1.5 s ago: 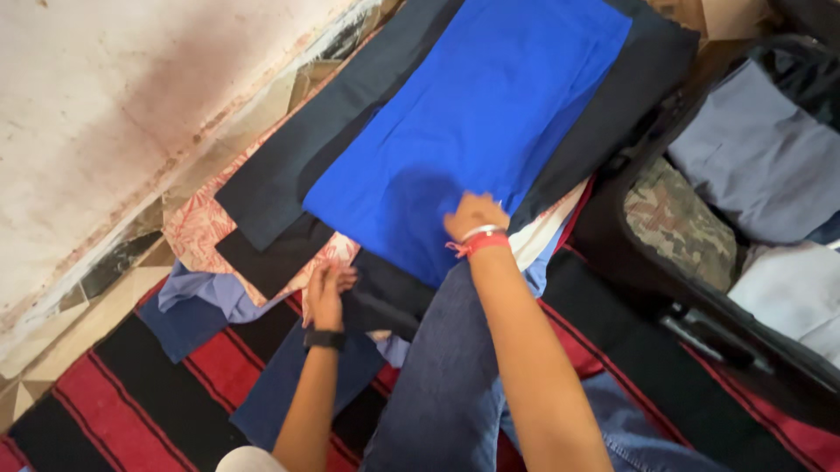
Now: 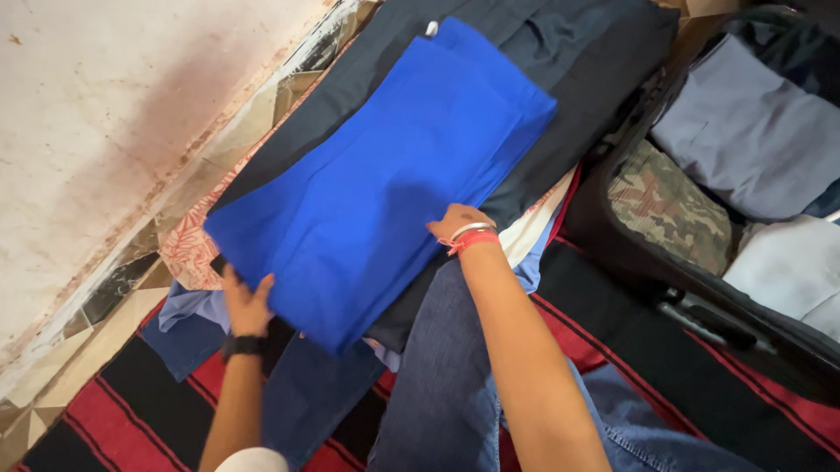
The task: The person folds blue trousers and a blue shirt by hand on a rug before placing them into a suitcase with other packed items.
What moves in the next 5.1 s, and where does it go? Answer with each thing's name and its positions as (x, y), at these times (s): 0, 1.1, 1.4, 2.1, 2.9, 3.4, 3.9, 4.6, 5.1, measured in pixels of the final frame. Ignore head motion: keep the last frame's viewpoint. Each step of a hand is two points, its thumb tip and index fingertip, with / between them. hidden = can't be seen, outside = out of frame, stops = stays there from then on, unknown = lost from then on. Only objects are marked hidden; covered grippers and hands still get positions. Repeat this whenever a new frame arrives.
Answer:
bright blue trousers: (387, 184) (372, 196) (365, 202) (371, 197) (374, 196) (386, 186) (390, 189) (380, 187) (377, 190)
left hand: (271, 277)/(233, 257) (475, 192)/(473, 145) (469, 149)/(465, 133) (490, 104)/(479, 82) (529, 152)/(506, 119) (341, 254)/(316, 229) (311, 306)/(308, 302) (284, 281)/(284, 271) (245, 243)/(233, 230)
right hand: (429, 223)/(448, 234) (447, 301)/(456, 261) (449, 321)/(472, 266) (460, 322)/(487, 270) (462, 315)/(488, 264) (469, 314)/(494, 268) (440, 313)/(452, 279) (361, 309)/(355, 284) (353, 309)/(345, 290)

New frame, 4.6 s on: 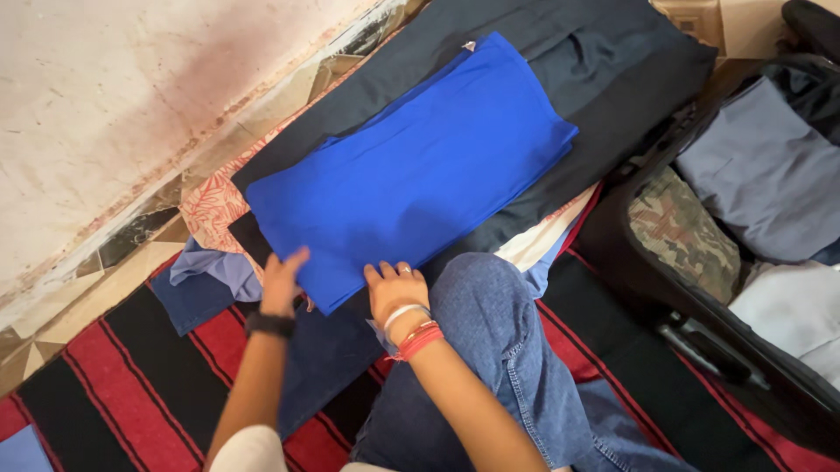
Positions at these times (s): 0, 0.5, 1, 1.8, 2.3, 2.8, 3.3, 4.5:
bright blue trousers: (409, 177) (405, 180) (402, 189) (417, 172) (388, 186) (386, 190) (432, 166) (438, 164)
left hand: (300, 255)/(301, 246) (266, 213)/(256, 198) (268, 244)/(269, 237) (296, 172)/(294, 167) (235, 216)/(241, 200) (234, 197)/(237, 180) (351, 121)/(327, 100) (399, 197)/(372, 170)
right hand: (374, 294)/(371, 268) (367, 293)/(362, 272) (361, 306)/(356, 291) (379, 265)/(376, 254) (365, 283)/(361, 272) (361, 286)/(358, 270) (456, 202)/(457, 188) (502, 189)/(511, 178)

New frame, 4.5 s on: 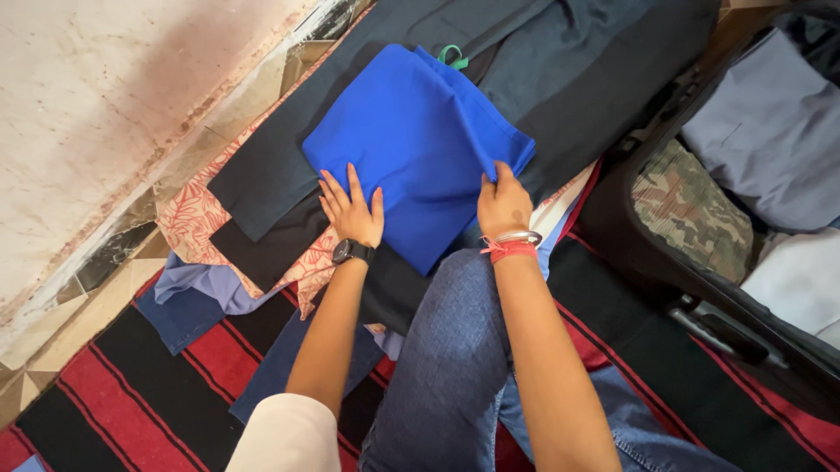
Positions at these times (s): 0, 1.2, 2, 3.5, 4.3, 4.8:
bright blue trousers: (417, 151) (434, 142) (430, 135) (434, 145) stops
left hand: (380, 189)/(348, 164) (377, 112)/(344, 83) (433, 211)/(451, 187) (433, 236)/(418, 220) (434, 239)/(433, 238) (429, 236)/(394, 224)
right hand: (487, 174)/(495, 161) (502, 167)/(543, 151) (466, 208)/(501, 193) stops

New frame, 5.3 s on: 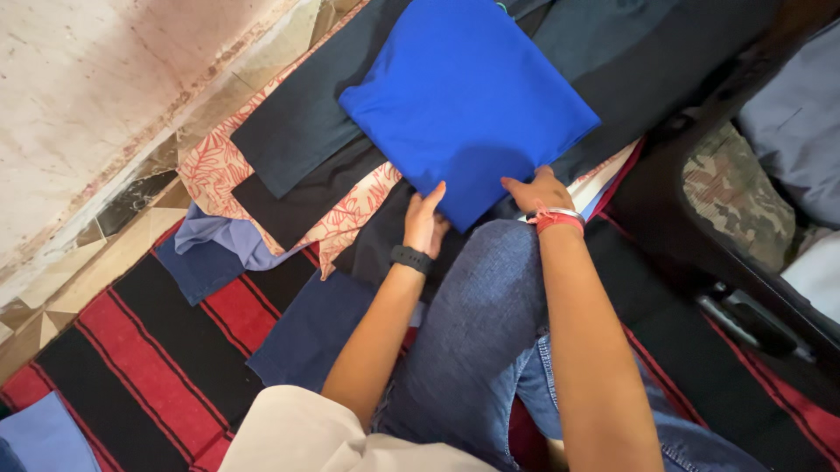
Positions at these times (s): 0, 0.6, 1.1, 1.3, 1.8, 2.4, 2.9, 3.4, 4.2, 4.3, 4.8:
bright blue trousers: (467, 108) (432, 149) (425, 156) (420, 155) (419, 159) (421, 159) (424, 156) (412, 150) (437, 148) (436, 147) (435, 156)
left hand: (444, 185)/(443, 180) (393, 241)/(394, 221) (349, 172)/(352, 183) (347, 167)/(351, 172) (361, 175)/(336, 169) (352, 112)/(347, 99) (357, 133)/(339, 107) (410, 181)/(405, 167) (430, 201)/(386, 169) (428, 198)/(383, 167) (373, 173)/(358, 175)
right hand: (503, 178)/(541, 171) (533, 166)/(565, 151) (515, 173)/(521, 176) (513, 179)/(522, 175) (489, 150)/(507, 147) (480, 148)/(504, 134) (493, 149)/(507, 148) (485, 156)/(509, 113) (514, 142)/(539, 138) (516, 132)/(535, 144) (515, 136)/(528, 140)

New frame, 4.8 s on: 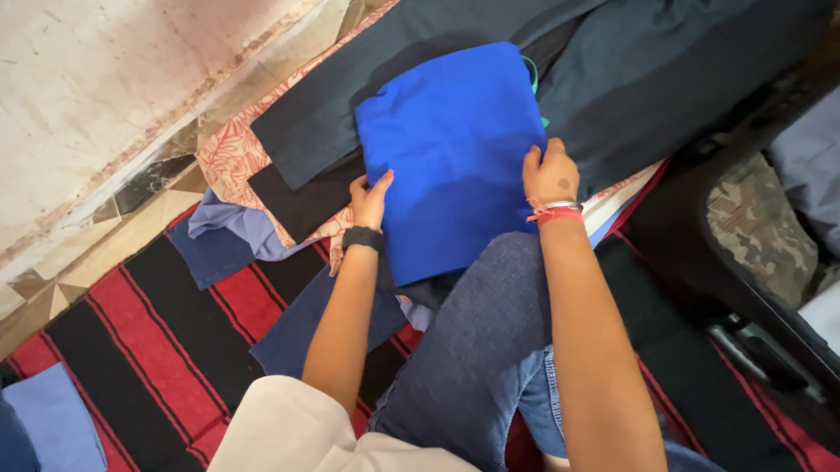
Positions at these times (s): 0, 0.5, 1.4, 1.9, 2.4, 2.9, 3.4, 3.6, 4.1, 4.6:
bright blue trousers: (453, 160) (454, 168) (483, 155) (498, 145) (506, 146) (470, 173) (475, 177) (476, 172) (474, 80) (477, 165)
left hand: (389, 172)/(373, 173) (383, 181)/(388, 179) (457, 185)/(434, 182) (484, 208)/(477, 203) (483, 206)/(468, 195) (401, 195)/(406, 188) (388, 184)/(403, 177) (374, 175)/(386, 179) (358, 68)/(364, 58) (382, 189)/(385, 197)
right hand: (536, 146)/(548, 151) (549, 132)/(540, 167) (529, 150)/(542, 136) (538, 160)/(548, 153) (563, 133)/(577, 120) (555, 150)/(572, 144) (581, 146)/(593, 137) (589, 142)/(600, 130) (591, 85)/(613, 59) (552, 213)/(556, 190)

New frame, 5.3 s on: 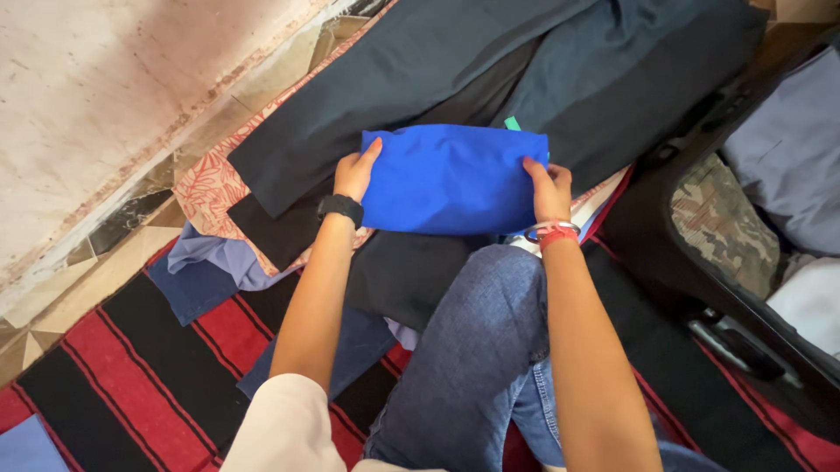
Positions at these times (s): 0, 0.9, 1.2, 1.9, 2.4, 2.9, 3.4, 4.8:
left hand: (379, 141)/(379, 160) (368, 156)/(365, 177) (370, 155)/(367, 176) (368, 153)/(367, 173) (367, 153)/(366, 172) (368, 151)/(368, 170) (367, 153)/(369, 169) (483, 221)/(492, 173)
right hand: (527, 160)/(540, 166) (527, 166)/(527, 185) (514, 166)/(522, 170) (502, 179)/(514, 177) (499, 185)/(519, 170) (503, 182)/(535, 153) (522, 191)/(534, 182) (522, 191)/(518, 205)

